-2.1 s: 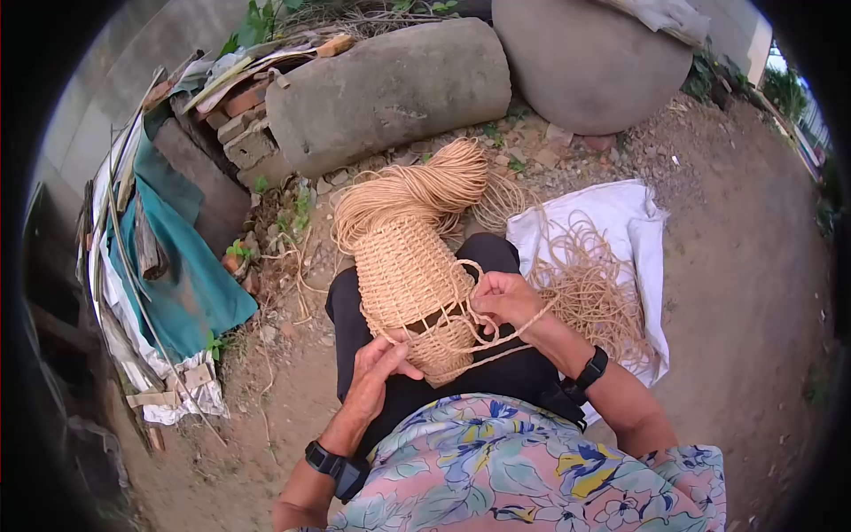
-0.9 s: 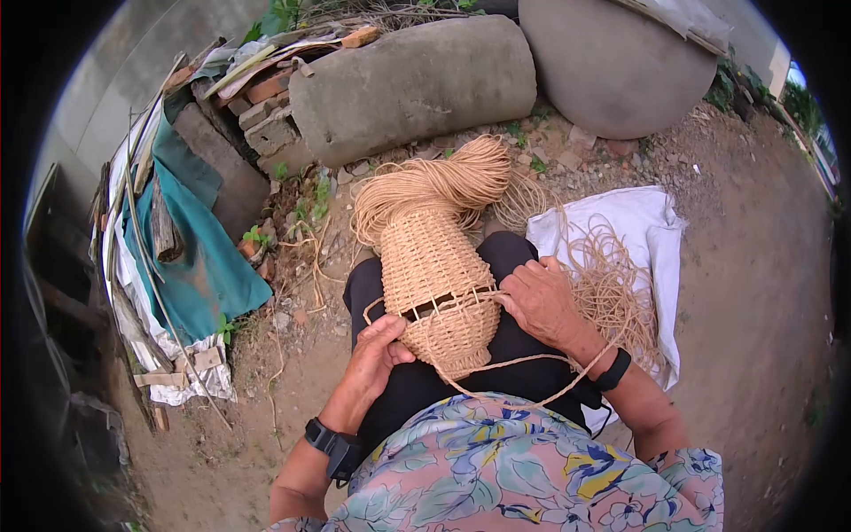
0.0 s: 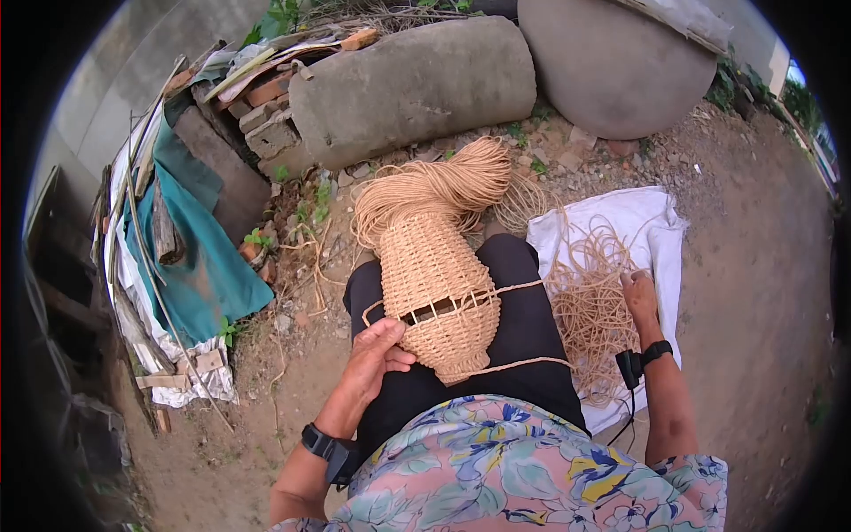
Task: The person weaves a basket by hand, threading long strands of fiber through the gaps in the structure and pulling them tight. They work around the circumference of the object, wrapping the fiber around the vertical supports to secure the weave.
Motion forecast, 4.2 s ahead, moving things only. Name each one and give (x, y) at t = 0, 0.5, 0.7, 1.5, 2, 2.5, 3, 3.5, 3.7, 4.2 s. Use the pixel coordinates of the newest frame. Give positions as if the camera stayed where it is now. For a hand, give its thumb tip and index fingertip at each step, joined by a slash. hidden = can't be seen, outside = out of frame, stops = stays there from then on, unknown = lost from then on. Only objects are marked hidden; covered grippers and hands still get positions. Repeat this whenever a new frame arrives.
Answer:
woven vase-shaped basket: (437, 290) (435, 282) (436, 282) (437, 285) (439, 286) (447, 286) (451, 289) (451, 286) (454, 285) (467, 282)
long tan fiber strand: (545, 282) (521, 252) (522, 252) (528, 272) (477, 265) (513, 271) (519, 286) (515, 285) (517, 286) (519, 268)
left hand: (398, 325)/(405, 329) (450, 320)/(447, 312) (450, 325)/(447, 319) (435, 305)/(434, 295) (438, 303)/(439, 291) (446, 316)/(456, 306) (429, 297)/(437, 275) (464, 310)/(481, 288) (475, 317)/(497, 281) (451, 293)/(440, 273)
right hand: (627, 275)/(633, 282) (475, 300)/(466, 297) (474, 309)/(473, 304) (462, 283)/(464, 277) (473, 257)/(480, 261) (524, 264)/(509, 269) (519, 276)/(524, 291) (519, 276)/(525, 287) (521, 277)/(527, 287) (528, 258)/(522, 263)

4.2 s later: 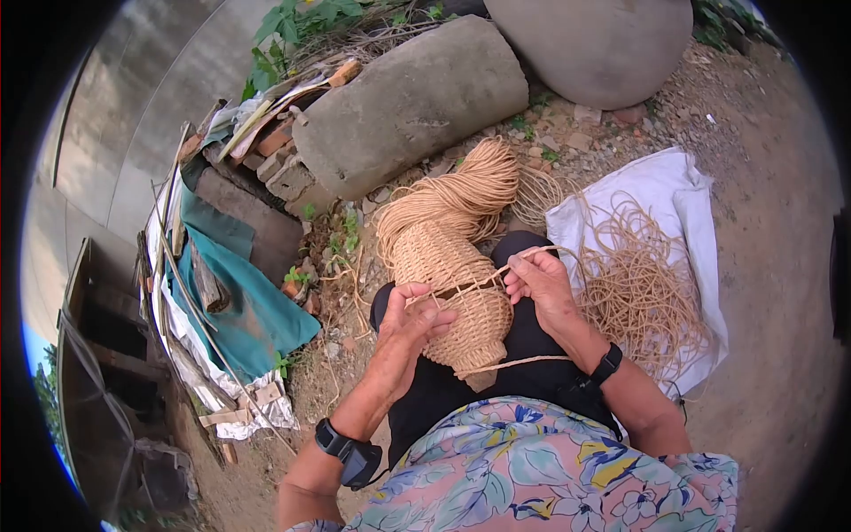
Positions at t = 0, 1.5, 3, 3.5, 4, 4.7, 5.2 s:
woven vase-shaped basket: (451, 294) (427, 296) (437, 301) (447, 297) (456, 289) (453, 293) (440, 298)
long tan fiber strand: (505, 270) (462, 304) (489, 283) (489, 280) (506, 278) (500, 272) (494, 280)
left hand: (433, 307)/(427, 289) (400, 329)/(403, 322) (455, 325)/(456, 316) (460, 315)/(457, 300) (471, 304)/(467, 303) (470, 306)/(463, 283) (419, 314)/(412, 307)
right hand: (517, 258)/(515, 263) (477, 299)/(464, 283) (491, 281)/(491, 280) (475, 307)/(474, 298) (494, 296)/(498, 292) (494, 301)/(490, 296) (462, 316)/(461, 308)

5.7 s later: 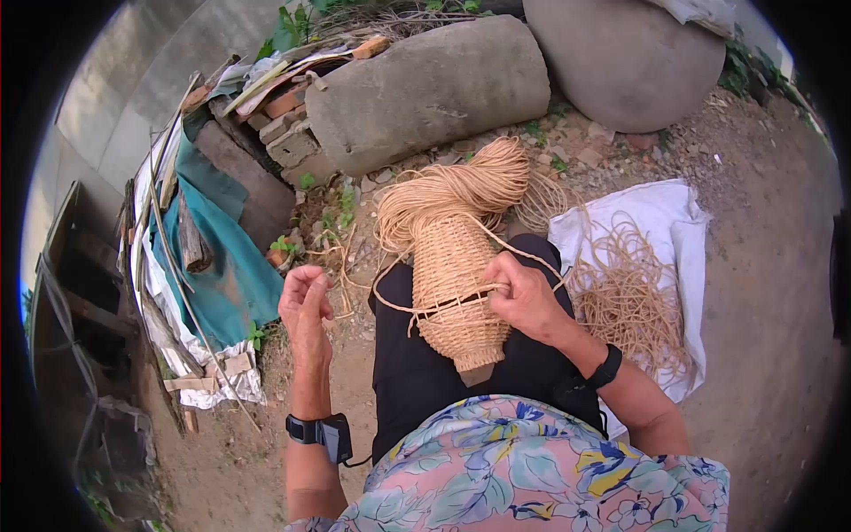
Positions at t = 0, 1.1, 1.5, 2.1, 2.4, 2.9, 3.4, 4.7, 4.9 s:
long tan fiber strand: (459, 299) (500, 291) (471, 285) (466, 278) (459, 287) (426, 303) (334, 332) (473, 291) (561, 270)
left hand: (322, 276)/(318, 271) (482, 301)/(475, 297) (453, 305)/(448, 303) (461, 301)/(462, 270) (447, 295)/(447, 270) (414, 272)/(405, 256) (259, 338)/(252, 338) (378, 314)/(378, 309) (368, 320)/(367, 317)
right hand: (491, 290)/(492, 287) (512, 285)/(508, 279) (482, 290)/(477, 283) (487, 295)/(483, 290) (489, 292)/(490, 290) (510, 284)/(508, 274) (546, 266)/(551, 266) (503, 289)/(512, 286) (648, 250)/(656, 253)

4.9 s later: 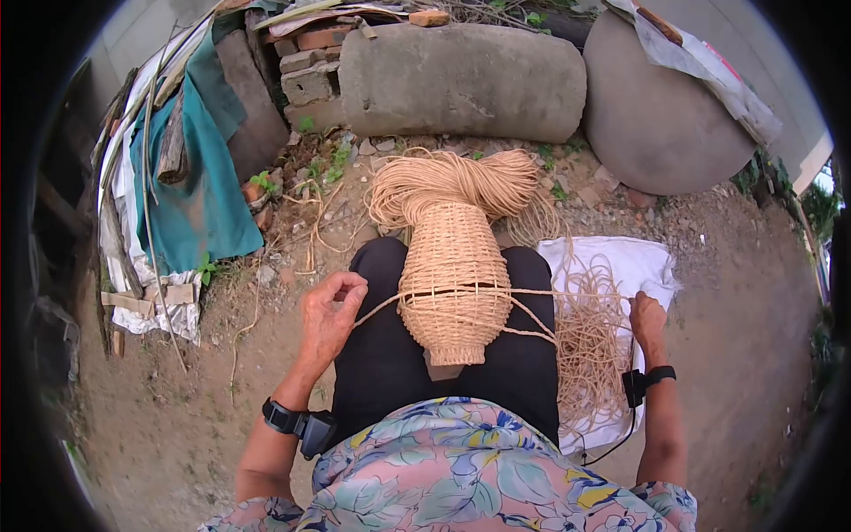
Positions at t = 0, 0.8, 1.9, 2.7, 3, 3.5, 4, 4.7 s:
woven vase-shaped basket: (455, 282) (462, 280) (469, 282) (475, 259) (455, 263) (448, 260) (463, 267) (456, 266)
long tan fiber strand: (545, 293) (525, 318) (526, 266) (534, 259) (505, 277) (530, 282) (519, 277) (479, 290)
left hand: (366, 290)/(364, 286) (448, 285)/(454, 278) (498, 306)/(499, 265) (474, 304)/(464, 280) (470, 332)/(460, 300) (488, 356)/(480, 312) (455, 331)/(445, 290) (407, 292)/(410, 275)
right hand: (632, 300)/(638, 305) (669, 329)/(670, 336) (526, 277)/(535, 281) (538, 265)/(534, 265) (499, 296)/(504, 296) (495, 289)/(497, 297) (540, 275)/(542, 278) (497, 284)/(503, 290)

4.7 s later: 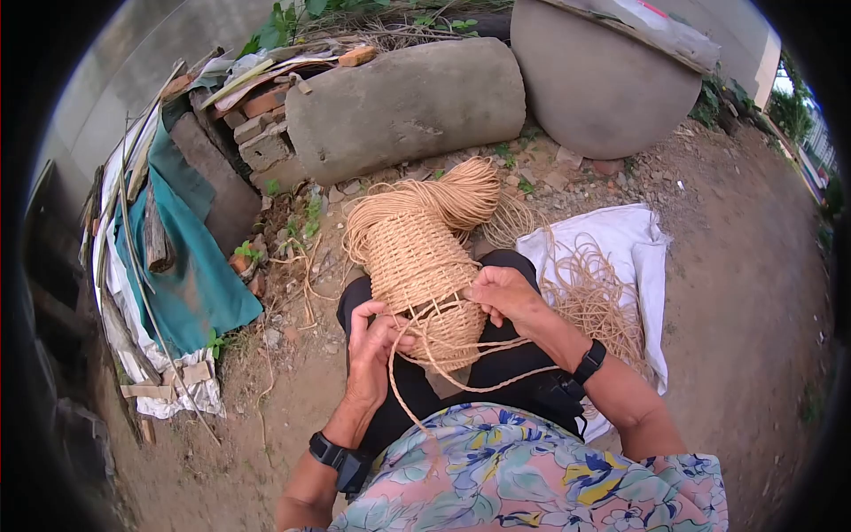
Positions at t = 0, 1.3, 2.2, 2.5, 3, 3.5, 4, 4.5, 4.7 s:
woven vase-shaped basket: (425, 287) (437, 300) (437, 301) (436, 301) (442, 295) (443, 294) (437, 304) (431, 305) (428, 304)
long tan fiber strand: (449, 303) (517, 304) (513, 299) (512, 299) (516, 300) (520, 292) (526, 303) (490, 286) (487, 296)
left hand: (381, 322)/(383, 306) (373, 313)/(384, 312) (396, 326)/(399, 324) (404, 331)/(404, 326) (436, 319)/(441, 311) (442, 315)/(443, 306) (418, 352)/(418, 343) (422, 359)/(425, 358) (423, 360)/(425, 361)
right hand: (467, 292)/(475, 297) (619, 277)/(619, 274) (582, 285)/(589, 299) (581, 284)/(586, 298) (566, 290)/(571, 302) (610, 290)/(607, 283) (578, 282)/(576, 274) (496, 303)/(497, 307) (486, 324)/(491, 326)

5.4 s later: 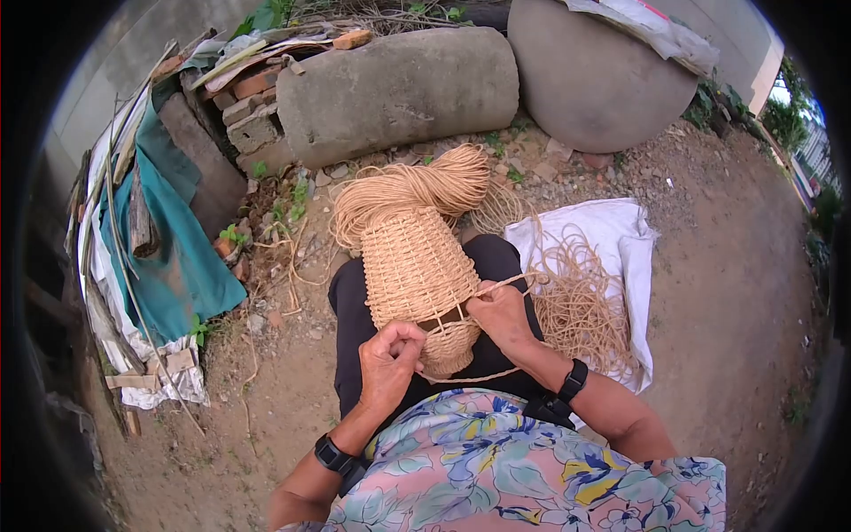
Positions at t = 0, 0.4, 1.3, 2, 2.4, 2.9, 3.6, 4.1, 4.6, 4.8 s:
woven vase-shaped basket: (420, 286) (431, 289) (429, 290) (435, 287) (428, 288) (430, 290) (442, 285) stops
long tan fiber strand: (500, 283) (496, 282) (441, 303) (441, 300) (500, 293) (508, 294) (505, 271) (496, 290) (503, 290) (505, 280)
left hand: (419, 337)/(421, 338) (396, 335)/(387, 326) (386, 326)/(376, 313) (384, 320)/(376, 309) (380, 323)/(374, 315) (383, 321)/(377, 309) (434, 307)/(438, 292) (421, 325)/(420, 306) (439, 298)/(448, 287) (435, 301)/(439, 288)
right hand: (471, 301)/(469, 303) (497, 276)/(498, 279) (477, 293)/(485, 298) (506, 300)/(501, 299) (606, 288)/(608, 279) (559, 288)/(562, 289) (520, 266)/(499, 270) (509, 280)/(501, 295) (513, 283)/(513, 293) (518, 273)/(516, 281)

